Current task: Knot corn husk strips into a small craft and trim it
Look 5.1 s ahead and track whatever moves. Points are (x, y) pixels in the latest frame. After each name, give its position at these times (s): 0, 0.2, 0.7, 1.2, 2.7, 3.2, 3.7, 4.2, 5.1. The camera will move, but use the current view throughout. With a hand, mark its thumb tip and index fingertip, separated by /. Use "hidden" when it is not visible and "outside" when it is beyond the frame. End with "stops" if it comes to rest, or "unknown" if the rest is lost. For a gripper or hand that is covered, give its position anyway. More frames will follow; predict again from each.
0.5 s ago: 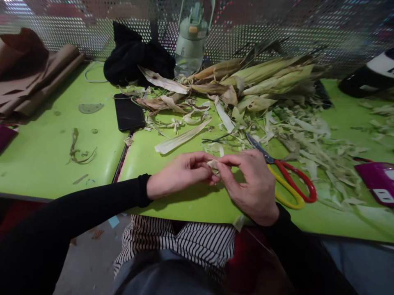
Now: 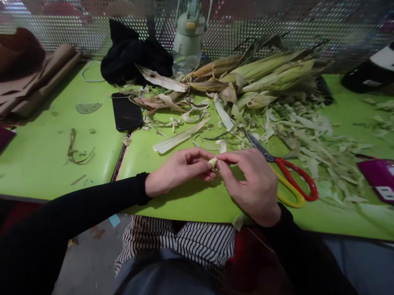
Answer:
knotted corn husk strips: (214, 163) (216, 165) (208, 167) (209, 164) (223, 158) (207, 160) (207, 154) (209, 156) (211, 165)
left hand: (219, 164)/(216, 161) (219, 166)/(215, 162) (212, 163)/(218, 162) (218, 166)/(221, 166) (209, 174)/(215, 163) (219, 168)/(218, 165) (217, 158)/(213, 157) (215, 162)/(215, 157) (203, 167)/(201, 172)
right hand: (218, 160)/(216, 159) (220, 159)/(217, 161) (212, 168)/(211, 170) (217, 165)/(217, 163) (217, 163)/(221, 158) (216, 160)/(214, 156) (211, 164)/(212, 164) (216, 160)/(214, 155) (204, 169)/(203, 159)

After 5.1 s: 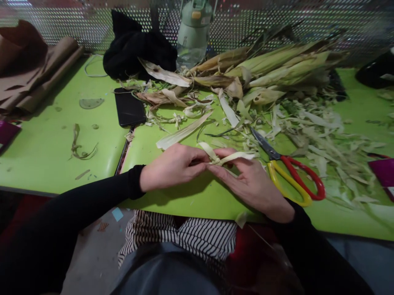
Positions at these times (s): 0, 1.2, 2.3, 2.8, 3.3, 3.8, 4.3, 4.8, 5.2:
knotted corn husk strips: (215, 162) (215, 164) (222, 177) (212, 158) (207, 143) (202, 129) (197, 129) (186, 142) (197, 128)
left hand: (207, 164)/(205, 169) (227, 172)/(219, 172) (232, 174)/(232, 189) (223, 163)/(219, 165) (215, 146)/(220, 149) (211, 128)/(220, 132) (202, 127)/(209, 127) (186, 142)/(192, 133) (210, 129)/(209, 131)
right hand: (208, 166)/(207, 156) (220, 157)/(222, 158) (224, 152)/(217, 152) (216, 163)/(221, 176) (233, 153)/(233, 157) (190, 147)/(200, 164) (182, 154)/(191, 166) (185, 154)/(183, 162) (208, 122)/(208, 149)

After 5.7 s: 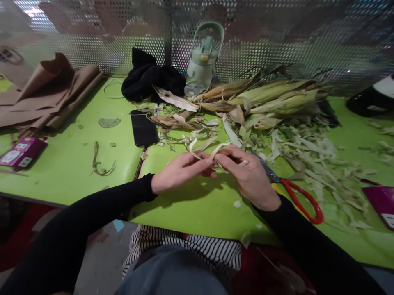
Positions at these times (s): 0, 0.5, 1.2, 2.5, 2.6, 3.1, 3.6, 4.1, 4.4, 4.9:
knotted corn husk strips: (210, 161) (212, 177) (206, 165) (209, 168) (210, 167) (209, 175) (207, 161) (208, 175) (212, 180) (203, 164)
left hand: (217, 159)/(214, 167) (218, 176)/(217, 182) (205, 167)/(217, 168) (217, 175)/(210, 175) (217, 173)/(209, 176) (219, 179)/(208, 183) (199, 154)/(212, 161) (208, 183)/(203, 186) (217, 185)/(211, 194) (202, 163)/(210, 167)
right hand: (215, 154)/(214, 159) (217, 158)/(214, 165) (215, 167)/(215, 166) (210, 169)/(212, 169) (212, 170)/(215, 168) (218, 189)/(219, 201) (216, 172)/(212, 171) (204, 173)/(205, 168) (211, 168)/(216, 174) (222, 154)/(214, 158)

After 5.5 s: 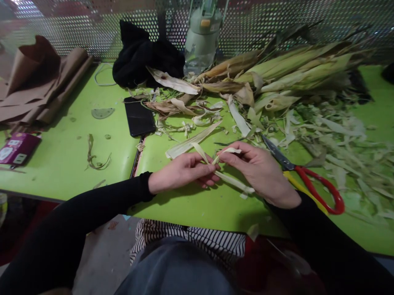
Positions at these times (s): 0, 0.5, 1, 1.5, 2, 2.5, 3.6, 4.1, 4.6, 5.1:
knotted corn husk strips: (213, 167) (213, 164) (209, 154) (209, 154) (209, 157) (205, 157) (209, 156) (213, 154) (214, 162) (214, 161)
left hand: (223, 167)/(219, 169) (214, 155)/(222, 166) (207, 157)/(215, 153) (215, 154)/(214, 151) (213, 160)/(222, 154) (214, 159)/(214, 159) (205, 150)/(217, 159) (210, 159)/(221, 151) (212, 165)/(215, 159) (211, 164)/(208, 163)
right hand: (217, 154)/(219, 158) (223, 145)/(219, 149) (224, 150)/(227, 150) (204, 168)/(210, 179) (202, 174)/(207, 185) (212, 161)/(214, 164) (219, 162)/(219, 155) (215, 168)/(210, 165) (217, 165)/(217, 148) (218, 158)/(211, 157)

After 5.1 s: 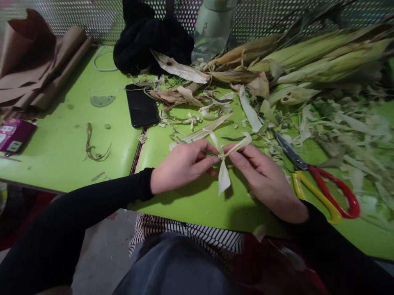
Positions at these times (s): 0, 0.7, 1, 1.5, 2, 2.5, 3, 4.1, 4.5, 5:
knotted corn husk strips: (222, 157) (222, 163) (225, 153) (219, 157) (220, 166) (223, 172) (224, 171) (223, 160) (220, 156) (222, 163)
left hand: (220, 159)/(216, 159) (216, 164)/(218, 161) (223, 158)/(226, 151) (227, 162)/(222, 160) (220, 168)/(222, 169) (234, 176)/(227, 177) (227, 157)/(231, 169) (221, 160)/(228, 157) (230, 158)/(226, 155) (229, 164)/(225, 159)
right hand: (228, 153)/(219, 152) (222, 163)/(225, 168) (227, 157)/(226, 159) (223, 162)/(221, 171) (216, 160)/(214, 141) (220, 156)/(221, 161) (240, 141)/(233, 135) (220, 184)/(203, 182) (226, 180)/(212, 179) (230, 163)/(229, 162)

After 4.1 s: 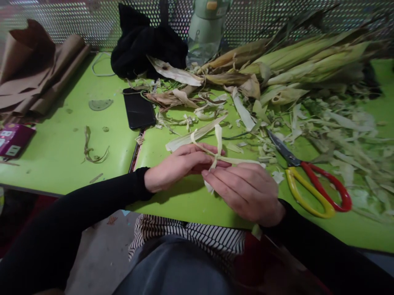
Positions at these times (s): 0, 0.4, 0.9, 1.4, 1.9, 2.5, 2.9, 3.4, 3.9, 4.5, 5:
knotted corn husk strips: (217, 157) (214, 154) (217, 161) (218, 161) (219, 150) (218, 141) (223, 157) (218, 145) (212, 144) (212, 151) (211, 160)
left hand: (216, 157)/(222, 155) (223, 155)/(220, 153) (223, 161)/(219, 157) (226, 163)/(223, 163) (214, 157)/(221, 148) (216, 148)/(224, 136) (220, 170)/(228, 154) (218, 153)/(227, 146) (219, 141)/(220, 155) (222, 151)/(220, 151) (219, 165)/(216, 164)
right hand: (215, 181)/(199, 179) (221, 177)/(207, 176) (224, 160)/(223, 160) (224, 157)/(226, 155) (226, 155)/(225, 155) (230, 147)/(221, 151) (234, 142)/(227, 144) (235, 144)/(233, 144) (233, 154)/(232, 147) (214, 171)/(200, 173) (216, 157)/(221, 158)

